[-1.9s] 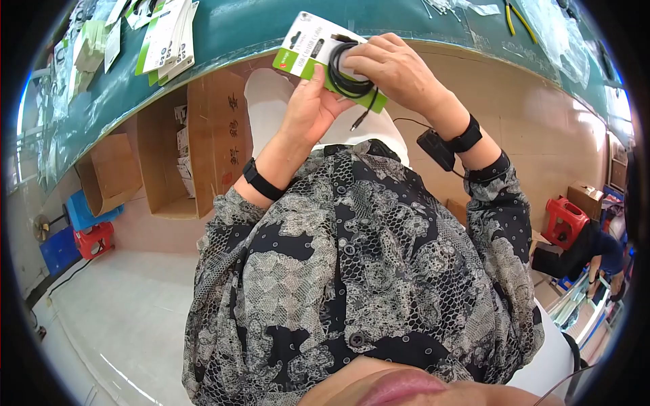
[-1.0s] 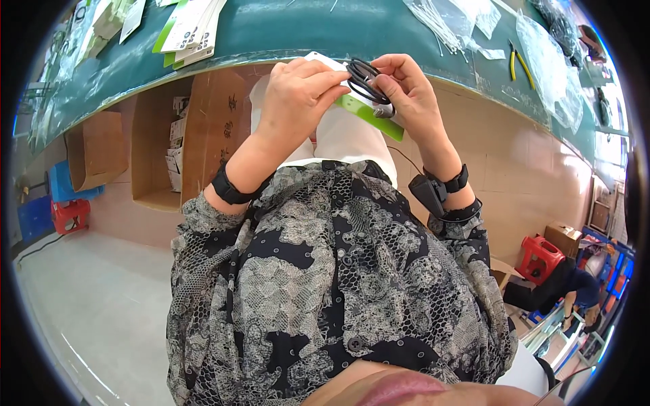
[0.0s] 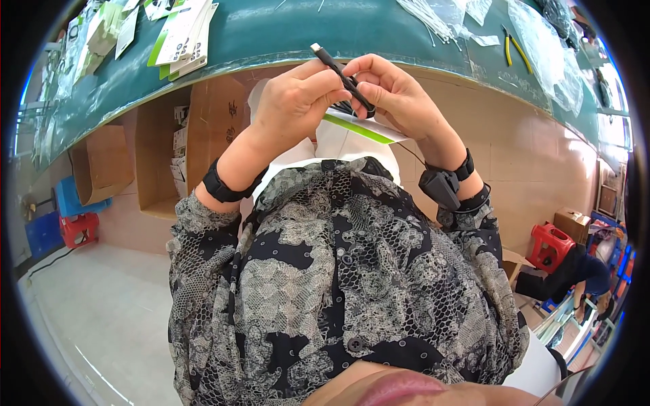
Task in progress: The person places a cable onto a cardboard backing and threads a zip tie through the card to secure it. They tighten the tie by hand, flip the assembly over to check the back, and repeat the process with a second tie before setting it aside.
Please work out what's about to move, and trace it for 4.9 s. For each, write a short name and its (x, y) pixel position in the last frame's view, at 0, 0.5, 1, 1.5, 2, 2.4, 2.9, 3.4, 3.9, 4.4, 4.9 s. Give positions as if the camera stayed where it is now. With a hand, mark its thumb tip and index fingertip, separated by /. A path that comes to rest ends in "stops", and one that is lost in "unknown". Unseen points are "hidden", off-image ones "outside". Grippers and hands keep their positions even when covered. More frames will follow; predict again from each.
green and white backing card: (361, 125) (362, 129) (372, 124) (361, 123) (360, 144) (356, 129) (358, 138) (339, 75) (329, 69) (323, 75) (314, 63)
coiled black USB cable: (351, 91) (353, 89) (363, 91) (358, 85) (358, 96) (371, 92) (367, 97) (372, 69) (349, 70) (343, 71) (333, 60)
white zip tie: hidden hidden (362, 133) (360, 109) (357, 118) (360, 123) (362, 121) (368, 54) (346, 42) (335, 50) (328, 39)
left hand: (345, 96)/(339, 90) (342, 90)/(333, 85) (351, 108)/(352, 73) (333, 83)/(339, 74) (348, 99)/(337, 89) (321, 70)/(313, 68) (349, 104)/(353, 85) (276, 104)/(267, 82) (318, 91)/(332, 84) (329, 100)/(326, 81) (319, 88)/(318, 69)
right hand: (358, 86)/(344, 72) (372, 84)/(354, 72) (400, 76)/(372, 65) (386, 74)/(366, 65) (382, 91)/(363, 77) (405, 81)/(382, 69) (397, 79)/(370, 68) (385, 96)/(367, 65) (357, 102)/(339, 82) (362, 100)/(339, 82) (352, 86)/(336, 67)

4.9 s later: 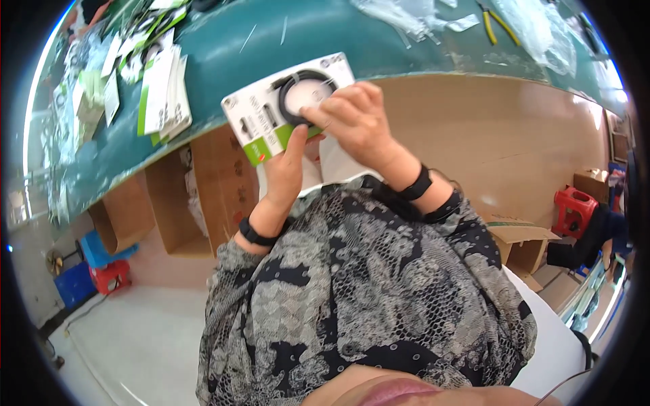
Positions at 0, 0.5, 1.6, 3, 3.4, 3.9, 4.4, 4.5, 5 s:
green and white backing card: (289, 106) (280, 51) (316, 35) (334, 42) (256, 44) (239, 47) (243, 46) (245, 44) (257, 41)
coiled black USB cable: (308, 97) (292, 42) (295, 37) (310, 44) hidden hidden hidden hidden (233, 61)
white zip tie: hidden (399, 31) (339, 72) (348, 70) (314, 73) (297, 73) (300, 71) stops
white zip tie: (297, 77) (287, 23) hidden hidden (313, 27) (302, 24) stops
left hand: (301, 128)/(296, 108) (285, 65)/(282, 49) (274, 58)/(288, 56) (286, 66)/(303, 67) (267, 74)/(272, 71) (255, 75)/(258, 72) (256, 76)/(259, 72) (257, 76)/(260, 71) (265, 77)/(268, 73)
right hand: (332, 120)/(310, 107) (403, 34)/(408, 32) (371, 84)/(373, 81) (365, 76)/(365, 72) (356, 76)/(349, 65) (347, 79)/(336, 66) unknown

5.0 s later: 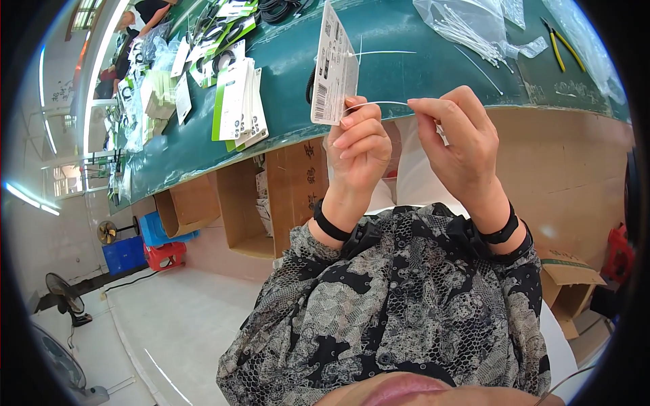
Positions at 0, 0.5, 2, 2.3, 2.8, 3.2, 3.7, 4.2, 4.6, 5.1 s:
green and white backing card: (334, 67) (327, 69) (381, 92) (390, 90) (385, 84) (377, 82) (409, 131) (367, 79) (370, 78) (368, 83)
coiled black USB cable: (311, 86) (309, 90) (389, 88) (400, 90) (391, 84) (388, 82) (447, 140) (378, 80) (377, 80) (381, 83)
white zip tie: (383, 101) (383, 102) (387, 150) (414, 148) (403, 146) (404, 135) (402, 116) (398, 95) (396, 104) (393, 104)
white zip tie: (378, 52) (364, 48) (385, 66) (400, 65) (392, 60) (400, 57) (421, 52) (378, 51) (371, 50) (382, 54)
left hand: (343, 104)/(347, 102) (343, 107)/(344, 100) (373, 104)/(381, 93) (376, 108)/(388, 97) (387, 108)/(390, 96) (386, 117)/(375, 97) (404, 136)/(392, 120) (385, 114)/(374, 93) (377, 113)/(370, 91) (385, 116)/(370, 94)
right hand: (428, 112)/(419, 102) (426, 111)/(417, 101) (412, 128)/(396, 120) (419, 129)/(412, 124) (413, 134)/(409, 130) (408, 138)/(410, 135) (422, 130)/(428, 125) (422, 112)/(412, 99) (420, 121)/(406, 100) (417, 122)/(404, 103)

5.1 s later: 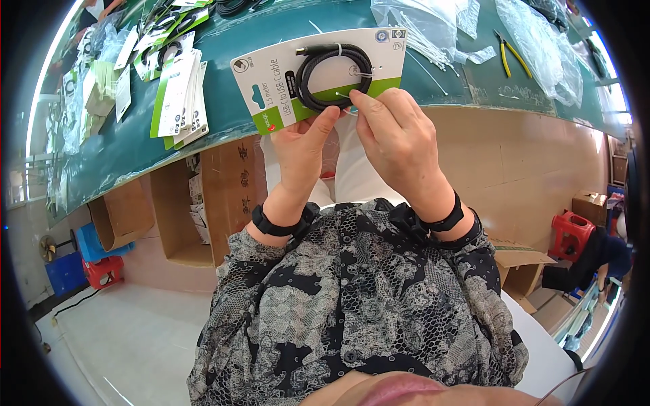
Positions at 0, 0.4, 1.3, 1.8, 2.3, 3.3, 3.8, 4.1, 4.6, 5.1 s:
green and white backing card: (321, 77) (320, 79) (326, 75) (320, 77) (320, 81) (322, 82) (346, 96) (348, 102) (341, 93) (351, 101)
coiled black USB cable: (334, 77) (336, 79) (333, 78) (331, 78) (335, 82) (335, 81) (341, 96) (350, 99) (352, 103) (358, 106)
white zip tie: (345, 97) (345, 98) (348, 98) (347, 99) (347, 102) (344, 121) (343, 129) (352, 121) hidden hidden
white zip tie: (339, 50) (344, 52) (333, 49) (334, 50) (343, 56) (344, 56) (344, 63) (361, 74) (369, 81) (379, 94)
left hand: (335, 110)/(321, 88) (336, 112)/(323, 93) (327, 109)/(325, 88) (331, 110)/(321, 87) (337, 115)/(323, 95) (330, 113)/(322, 95) (322, 120)/(330, 104) (319, 114)/(332, 101) (310, 109)/(331, 98) (323, 118)/(346, 113)
right hand: (368, 115)/(357, 96) (366, 116)/(356, 98) (364, 109)/(362, 99) (366, 114)/(363, 106) (366, 112)/(365, 104) (356, 107)/(354, 101) (358, 111)/(355, 88) (359, 116)/(360, 97) (362, 137)/(350, 119) (364, 131)/(357, 123)

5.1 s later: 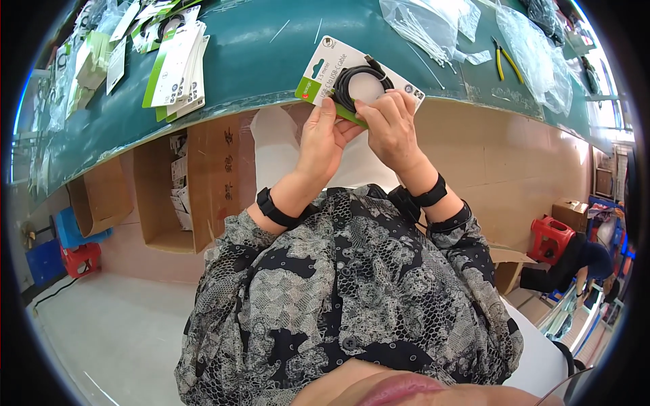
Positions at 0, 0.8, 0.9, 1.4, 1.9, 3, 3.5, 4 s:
green and white backing card: (355, 83) (349, 91) (349, 92) (346, 92) (354, 98) (342, 105) (339, 102) (354, 118)
coiled black USB cable: (362, 89) (358, 101) (358, 102) (355, 100) (357, 101) (346, 106) (349, 106) (358, 125)
white zip tie: (383, 79) hidden hidden hidden (377, 89) hidden (370, 98) (382, 119)
left hand: (326, 97)/(348, 95) (334, 103)/(351, 98) (334, 102)/(351, 97) (329, 97)/(347, 94) (331, 107)/(340, 94) (331, 107)/(340, 105) (334, 117)/(340, 113) (331, 127)/(340, 122)
right hand: (365, 114)/(360, 104) (356, 99)/(350, 89) (355, 101)/(350, 92) (355, 106)/(346, 91) (405, 82)/(403, 68) (360, 120)/(362, 99) (352, 133)/(352, 126) (383, 115)/(372, 107)

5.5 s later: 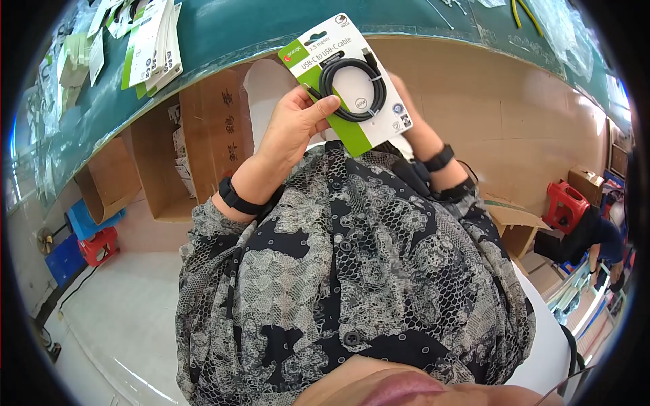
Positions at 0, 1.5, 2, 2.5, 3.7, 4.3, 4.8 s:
green and white backing card: (346, 84) (362, 126) (358, 118) (351, 110) (320, 107) (327, 107) (338, 110)
coiled black USB cable: (351, 89) (362, 143) (361, 137) (358, 126) (333, 121) (335, 115) (341, 123)
white zip tie: (376, 78) hidden hidden (384, 123) (351, 112) (351, 105) hidden
left hand: (337, 98)/(337, 85) (348, 128)/(353, 129) (345, 132)/(348, 123) (331, 122)/(336, 112) (295, 101)/(325, 100) (341, 124)/(337, 110) (345, 138)/(345, 119)
right hand: (365, 75)/(353, 60) (365, 128)/(353, 126) (369, 113)/(357, 107) (359, 110)/(345, 98) (346, 124)/(345, 103) (357, 91)/(358, 73) (346, 97)/(344, 89)

